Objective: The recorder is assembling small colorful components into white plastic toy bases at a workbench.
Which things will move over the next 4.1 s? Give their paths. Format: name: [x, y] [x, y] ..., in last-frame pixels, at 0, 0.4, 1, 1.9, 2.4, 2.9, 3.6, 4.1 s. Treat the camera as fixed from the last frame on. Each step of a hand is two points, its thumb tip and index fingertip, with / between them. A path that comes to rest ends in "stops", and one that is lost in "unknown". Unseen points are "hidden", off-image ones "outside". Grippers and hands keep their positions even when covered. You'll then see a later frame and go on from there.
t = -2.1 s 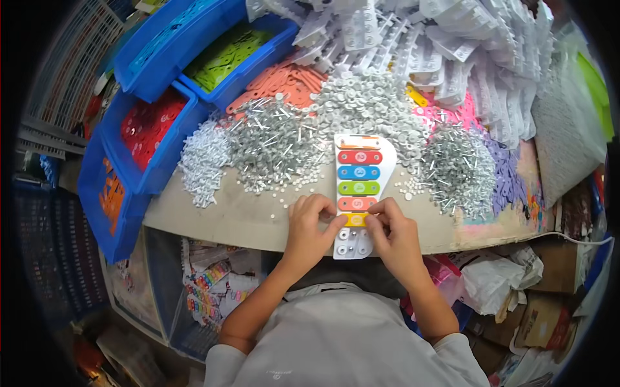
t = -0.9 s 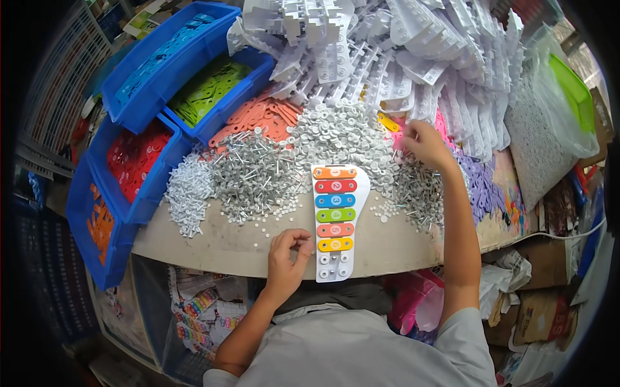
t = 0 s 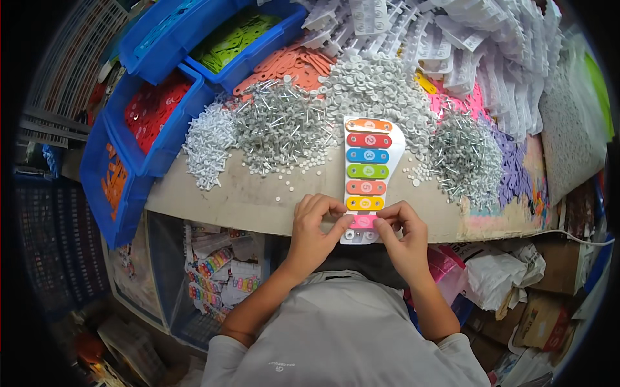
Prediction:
left hand: [348, 218]/[342, 213] [348, 217]/[339, 213] [344, 245]/[332, 225] [344, 232]/[333, 215] [346, 229]/[337, 214] [210, 182]/[205, 184] [214, 184]/[215, 184] [302, 159]/[303, 153]
right hand: [377, 222]/[379, 219] [381, 219]/[389, 220] [502, 205]/[505, 204] [370, 236]/[370, 232] [382, 227]/[394, 230] [391, 218]/[392, 224] [480, 208]/[482, 206] [445, 184]/[443, 186]

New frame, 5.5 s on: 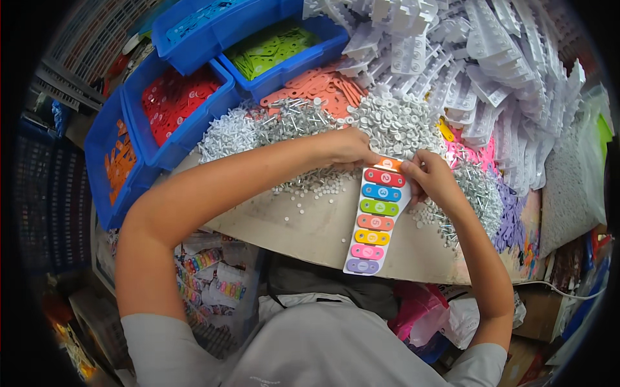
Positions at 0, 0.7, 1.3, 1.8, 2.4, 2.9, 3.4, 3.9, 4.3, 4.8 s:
left hand: [381, 162]/[365, 162] [361, 164]/[350, 154] [228, 190]/[226, 188] [335, 189]/[340, 189] [374, 168]/[373, 171] [383, 172]/[364, 167] [383, 173]/[369, 168] [294, 188]/[292, 180] [239, 176]/[236, 169] [233, 167]/[227, 169]
right hand: [403, 163]/[415, 176] [443, 179]/[446, 190] [467, 240]/[469, 240] [483, 248]/[483, 241] [412, 181]/[416, 180] [409, 175]/[417, 175] [402, 177]/[414, 164] [487, 228]/[485, 232] [471, 240]/[474, 242] [480, 240]/[480, 243]

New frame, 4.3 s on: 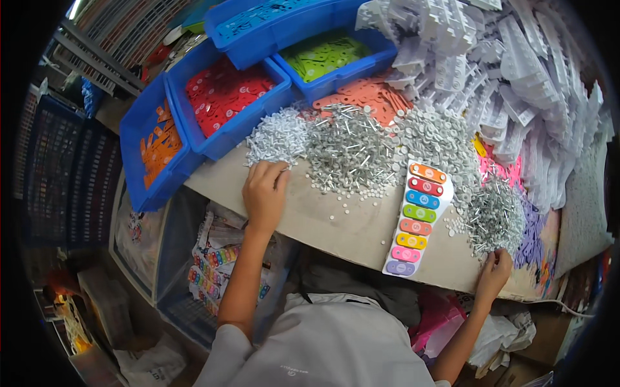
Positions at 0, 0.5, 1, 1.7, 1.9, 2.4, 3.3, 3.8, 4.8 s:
left hand: [285, 173]/[283, 166] [281, 164]/[275, 165] [401, 192]/[406, 189] [415, 192]/[408, 188] [413, 196]/[396, 183] [419, 196]/[408, 177] [289, 169]/[284, 168] [291, 181]/[290, 181] [406, 205]/[403, 206]
right hand: [494, 253]/[496, 255] [503, 253]/[502, 255] [441, 205]/[442, 210] [437, 202]/[446, 208] [439, 200]/[447, 209] [434, 200]/[448, 207] [495, 265]/[499, 263] [500, 260]/[498, 263] [432, 215]/[437, 224]

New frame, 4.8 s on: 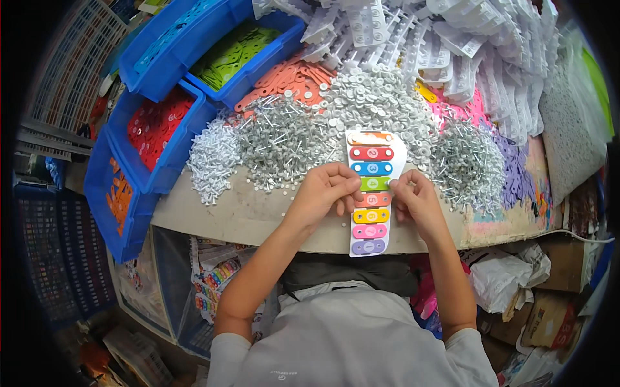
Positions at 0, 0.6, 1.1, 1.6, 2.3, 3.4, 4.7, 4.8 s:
left hand: [357, 180]/[356, 181] [368, 182]/[358, 178] [363, 181]/[357, 175] [247, 197]/[245, 197] [232, 186]/[227, 185] [362, 198]/[352, 186] [264, 202]/[263, 200] [233, 197]/[232, 194]
right hand: [392, 181]/[401, 188] [390, 179]/[385, 186] [390, 180]/[390, 185] [478, 209]/[479, 215] [474, 208]/[475, 208] [392, 201]/[400, 201] [492, 206]/[497, 199] [488, 207]/[494, 199]

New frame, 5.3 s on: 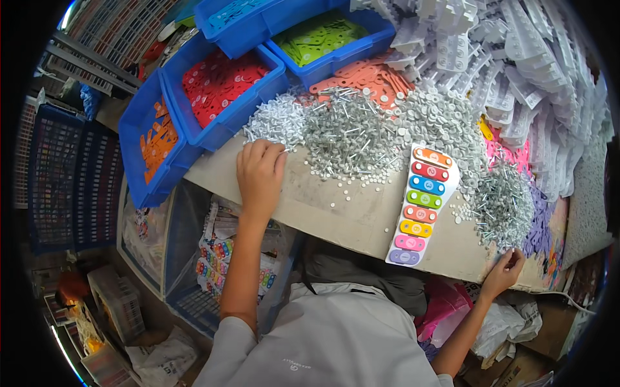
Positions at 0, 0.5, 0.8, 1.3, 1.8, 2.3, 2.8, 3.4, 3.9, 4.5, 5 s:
left hand: [283, 155]/[281, 150] [286, 153]/[286, 150] [289, 161]/[291, 158] [360, 208]/[359, 204] [399, 224]/[403, 223] [406, 222]/[400, 217] [411, 228]/[407, 214] [390, 214]/[384, 199] [279, 160]/[275, 153] [356, 217]/[358, 214] [396, 240]/[398, 241]
right hand: [510, 251]/[512, 249] [454, 235]/[457, 234] [443, 229]/[446, 229] [427, 234]/[435, 234] [428, 230]/[433, 233] [423, 229]/[425, 230] [424, 228]/[426, 230] [479, 232]/[476, 230] [507, 253]/[509, 253] [451, 250]/[452, 252] [422, 246]/[424, 249]

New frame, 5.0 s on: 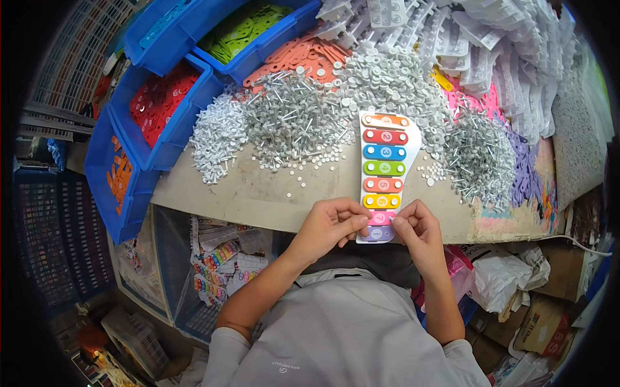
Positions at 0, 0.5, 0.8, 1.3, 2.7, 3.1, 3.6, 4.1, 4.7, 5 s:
white toy xylophone base: [384, 176] [383, 178] [384, 177] [381, 176] [381, 176] [381, 176] [385, 175] [255, 256] [251, 233] [250, 224]
left hand: [365, 218]/[369, 218] [381, 218]/[371, 191] [379, 216]/[373, 189] [236, 164]/[233, 164] [359, 238]/[364, 234] [365, 235]/[353, 204] [380, 226]/[370, 209] [316, 280]/[281, 234] [271, 245]/[259, 244] [278, 250]/[266, 246]
right hand: [396, 218]/[399, 220] [391, 216]/[391, 223] [392, 215]/[391, 220] [494, 202]/[498, 199] [398, 231]/[405, 231] [390, 236]/[398, 234] [395, 223]/[397, 223] [335, 275]/[331, 270] [335, 255]/[331, 249] [333, 255]/[329, 249]

